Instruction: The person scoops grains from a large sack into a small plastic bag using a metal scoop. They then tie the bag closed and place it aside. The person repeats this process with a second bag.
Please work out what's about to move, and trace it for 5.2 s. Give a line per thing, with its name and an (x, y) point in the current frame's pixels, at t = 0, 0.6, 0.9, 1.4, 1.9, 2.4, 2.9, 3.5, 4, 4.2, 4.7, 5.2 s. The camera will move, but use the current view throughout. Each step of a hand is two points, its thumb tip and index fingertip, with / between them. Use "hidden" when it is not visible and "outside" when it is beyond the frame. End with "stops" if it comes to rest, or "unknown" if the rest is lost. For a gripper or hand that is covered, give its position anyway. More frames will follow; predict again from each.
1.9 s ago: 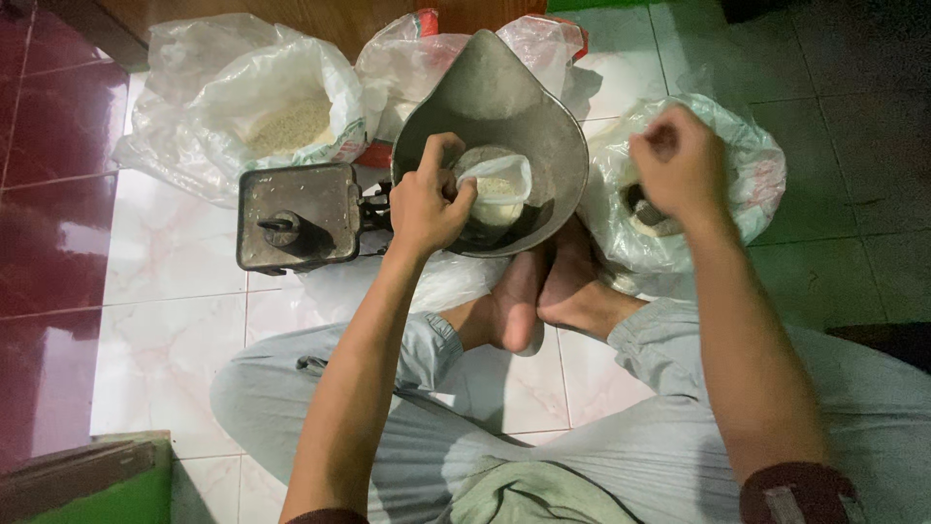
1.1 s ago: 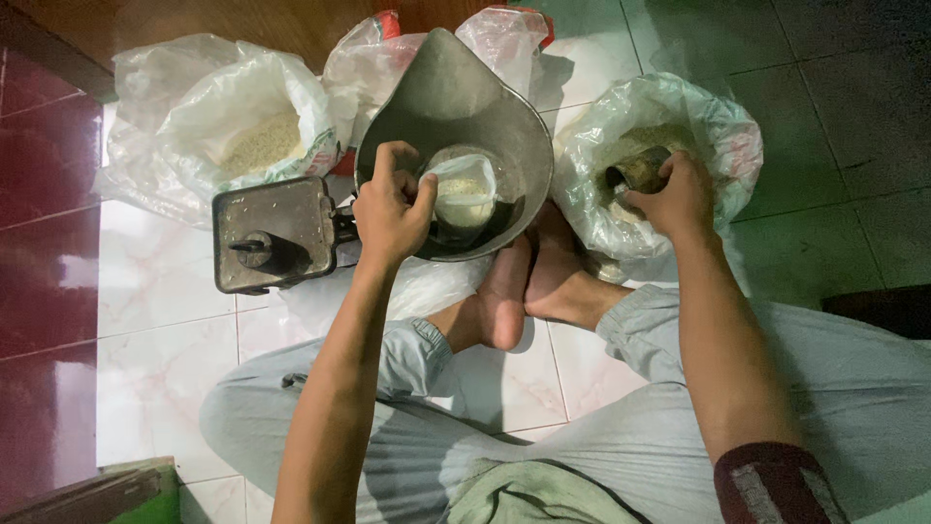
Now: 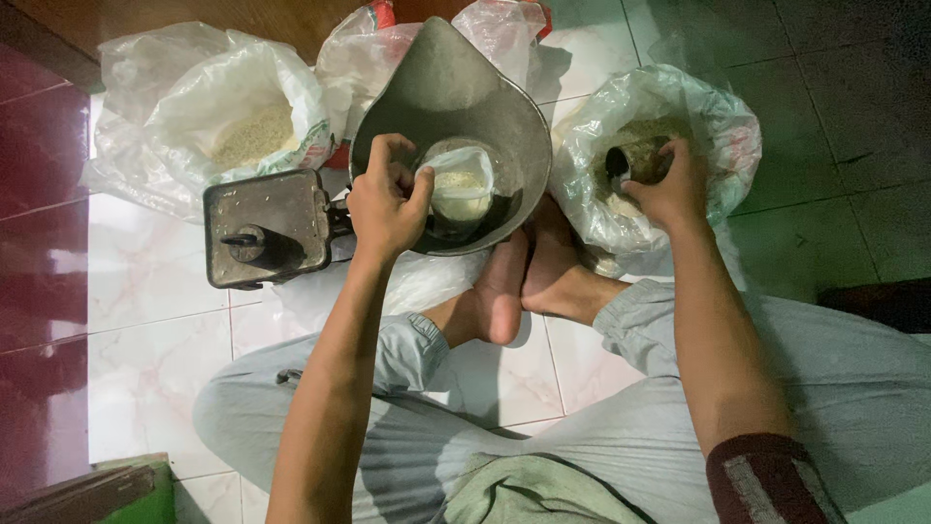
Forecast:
metal can scoop: (640, 162) (638, 171) (633, 174) (632, 173) (639, 156) (630, 169) (638, 154) (621, 108) (476, 126) (463, 134) (522, 90) (660, 154)
right hand: (628, 178)/(665, 151) (620, 188)/(669, 142) (613, 198)/(650, 148) (615, 181)/(653, 156) (650, 157)/(672, 135) (615, 181)/(662, 138) (650, 157)/(677, 133) (626, 123)/(675, 74) (473, 179)/(506, 99) (474, 186)/(478, 115) (522, 128)/(571, 70) (647, 157)/(695, 138)

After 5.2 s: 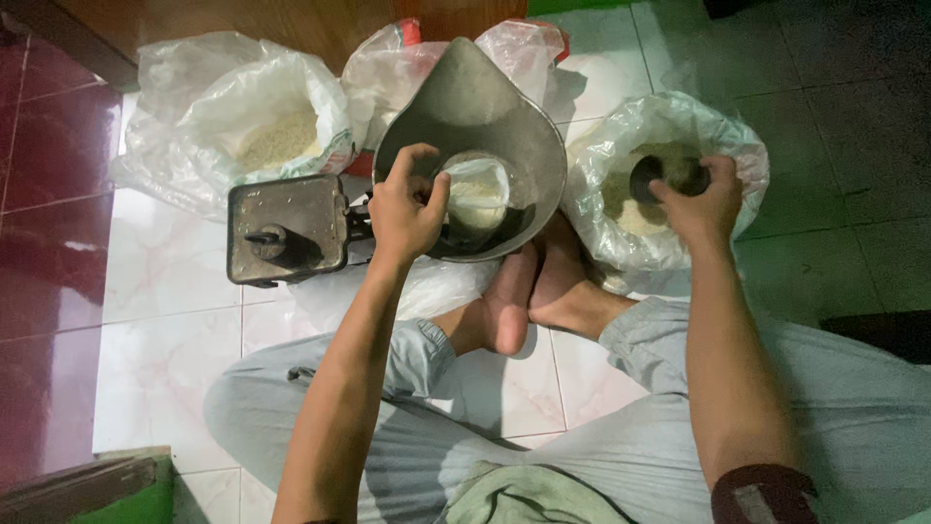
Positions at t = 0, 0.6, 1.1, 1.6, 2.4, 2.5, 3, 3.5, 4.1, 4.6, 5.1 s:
metal can scoop: (669, 175) (654, 174) (640, 175) (649, 175) (649, 179) (652, 180) (655, 158) (554, 126) (488, 150) (664, 142) (647, 182)
right hand: (657, 177)/(704, 161) (642, 185)/(690, 153) (637, 182)/(672, 168) (658, 181)/(680, 164) (645, 185)/(677, 166) (663, 179)/(681, 167) (668, 161)/(693, 143) (546, 164)/(591, 111) (498, 196)/(496, 147) (655, 150)/(694, 119) (628, 195)/(674, 159)

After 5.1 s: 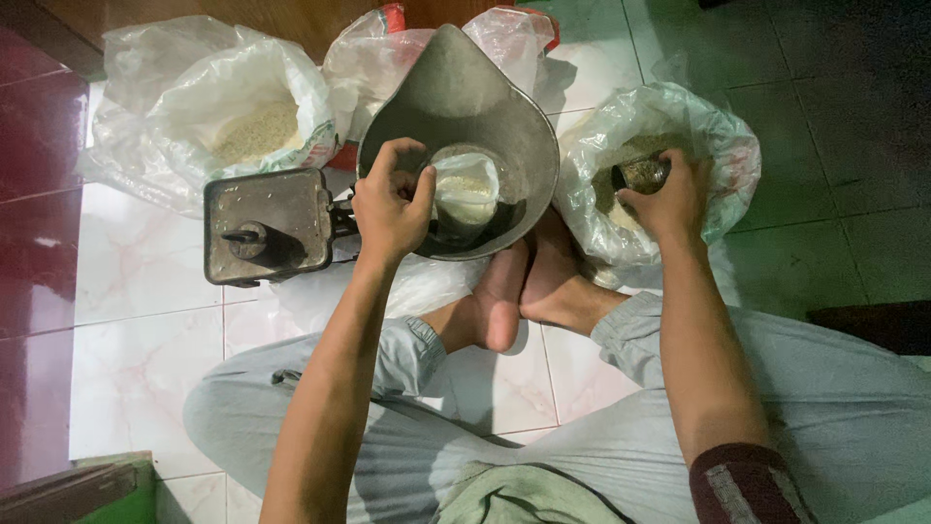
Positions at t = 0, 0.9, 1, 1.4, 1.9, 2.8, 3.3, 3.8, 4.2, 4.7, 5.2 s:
metal can scoop: (642, 176) (641, 176) (645, 163) (651, 165) (639, 176) (605, 117) (471, 146) (488, 138) (663, 164) (619, 206) (619, 206)
left hand: (427, 173)/(423, 151) (426, 172)/(422, 151) (428, 174)/(423, 152) (427, 173)/(423, 150) (425, 172)/(422, 152) (433, 175)/(421, 150) (428, 178)/(419, 147) (427, 176)/(417, 148) (438, 175)/(428, 153) (424, 175)/(421, 145) (414, 157)/(400, 137)
right hand: (622, 189)/(669, 153) (639, 182)/(676, 158) (650, 170)/(681, 152) (634, 176)/(688, 142) (648, 178)/(675, 160) (619, 136)/(659, 96) (482, 194)/(514, 128) (502, 187)/(529, 129) (652, 168)/(697, 136) (480, 170)/(500, 142) (478, 166)/(494, 169)

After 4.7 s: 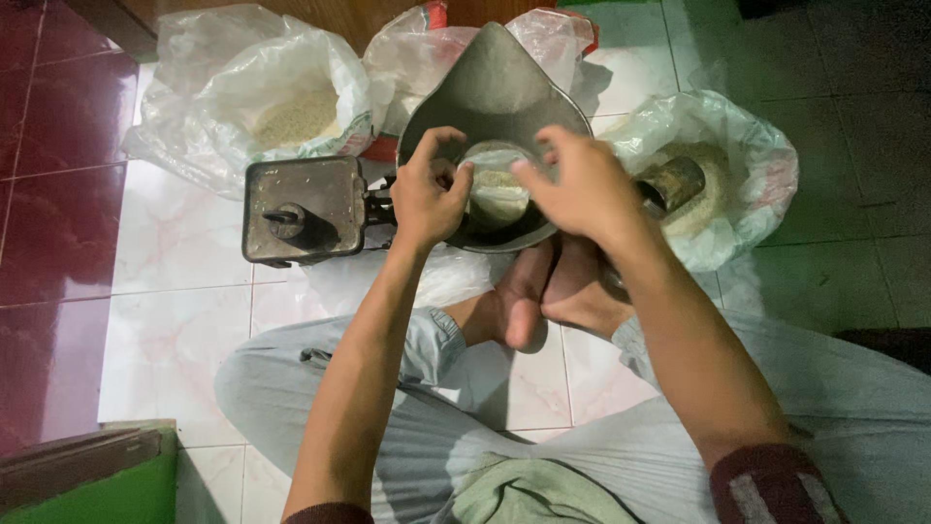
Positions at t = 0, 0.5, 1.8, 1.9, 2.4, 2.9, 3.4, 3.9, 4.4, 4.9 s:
metal can scoop: (671, 185) (671, 185) (671, 185) (671, 185) (671, 185) (671, 185) (676, 183) (667, 186) (669, 186) (697, 173)
small clear plastic bag of grains: (496, 191) (487, 185) (487, 165) (488, 163) (487, 168) (490, 160) stops
left hand: (462, 168)/(461, 139) (452, 150)/(440, 130) (442, 122)/(443, 98) (442, 114)/(445, 98) (462, 114)/(449, 105) (455, 107)/(439, 102) (445, 124)/(437, 99) (444, 121)/(436, 93) (449, 122)/(440, 98) (446, 148)/(445, 103)
right hand: (517, 166)/(538, 140) (515, 163)/(529, 167) (539, 122)/(531, 121) (538, 115)/(530, 111) (503, 141)/(501, 129) (679, 135)/(684, 131) (649, 195)/(684, 184) (638, 214)/(667, 162) (636, 201)/(703, 173) (694, 180)/(726, 179)

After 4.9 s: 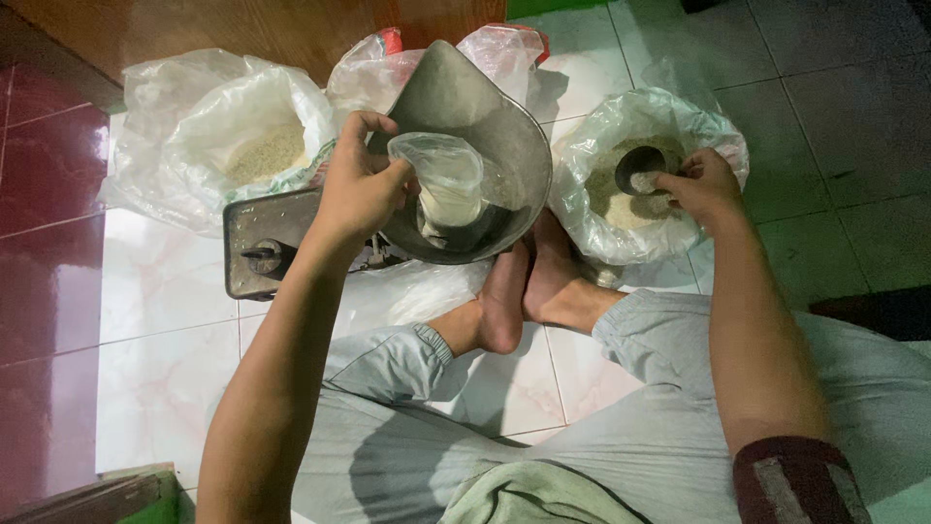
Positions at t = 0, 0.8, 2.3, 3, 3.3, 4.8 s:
metal can scoop: (644, 170) (653, 135) (434, 110) (614, 191) stops
small clear plastic bag of grains: (444, 179) (442, 179) (442, 190) (439, 171) (440, 171) (466, 196)
left hand: (403, 172)/(398, 130) (400, 171)/(391, 136) (404, 158)/(389, 133) (392, 149)/(381, 121) (392, 133)/(385, 108) (488, 170)/(424, 140)
right hand: (651, 175)/(682, 171) (667, 148)/(700, 128) (474, 170)/(493, 105) (608, 168)/(631, 143) (439, 191)/(441, 131) (450, 140)/(488, 166)

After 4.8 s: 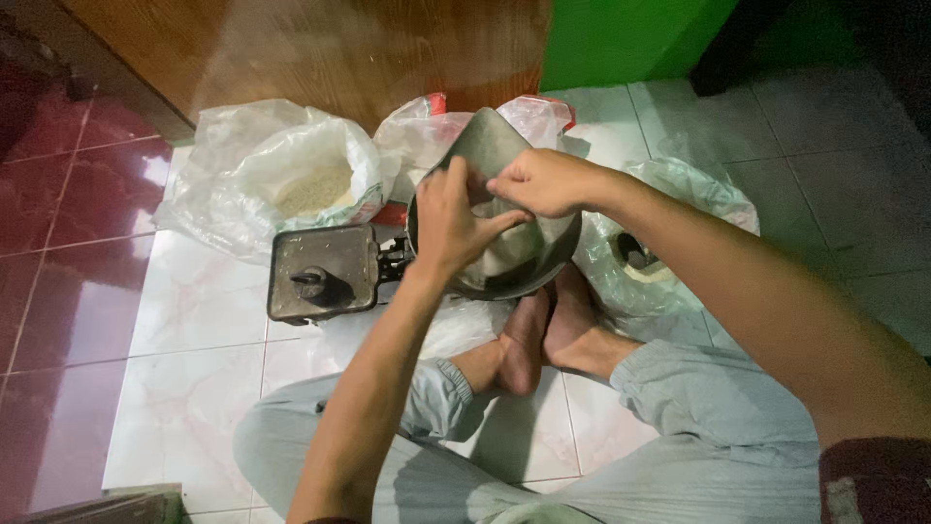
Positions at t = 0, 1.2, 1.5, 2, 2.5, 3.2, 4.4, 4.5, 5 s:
small clear plastic bag of grains: (505, 239) (494, 227) (489, 226) (493, 248) stops
left hand: (528, 217)/(474, 188) (485, 189)/(496, 196) (479, 189)/(492, 171) (484, 223)/(489, 223) (480, 231)/(487, 227) (475, 233)/(481, 236) (493, 216)/(496, 220) (487, 216)/(491, 224) (485, 220)/(488, 231)
right hand: (493, 190)/(525, 214) (496, 179)/(493, 181) (497, 192)/(498, 192) (500, 215)/(498, 215) (495, 222)/(495, 227) (495, 220)/(496, 229) (507, 219)/(508, 224) (505, 222)/(506, 220) (505, 232)/(491, 219)

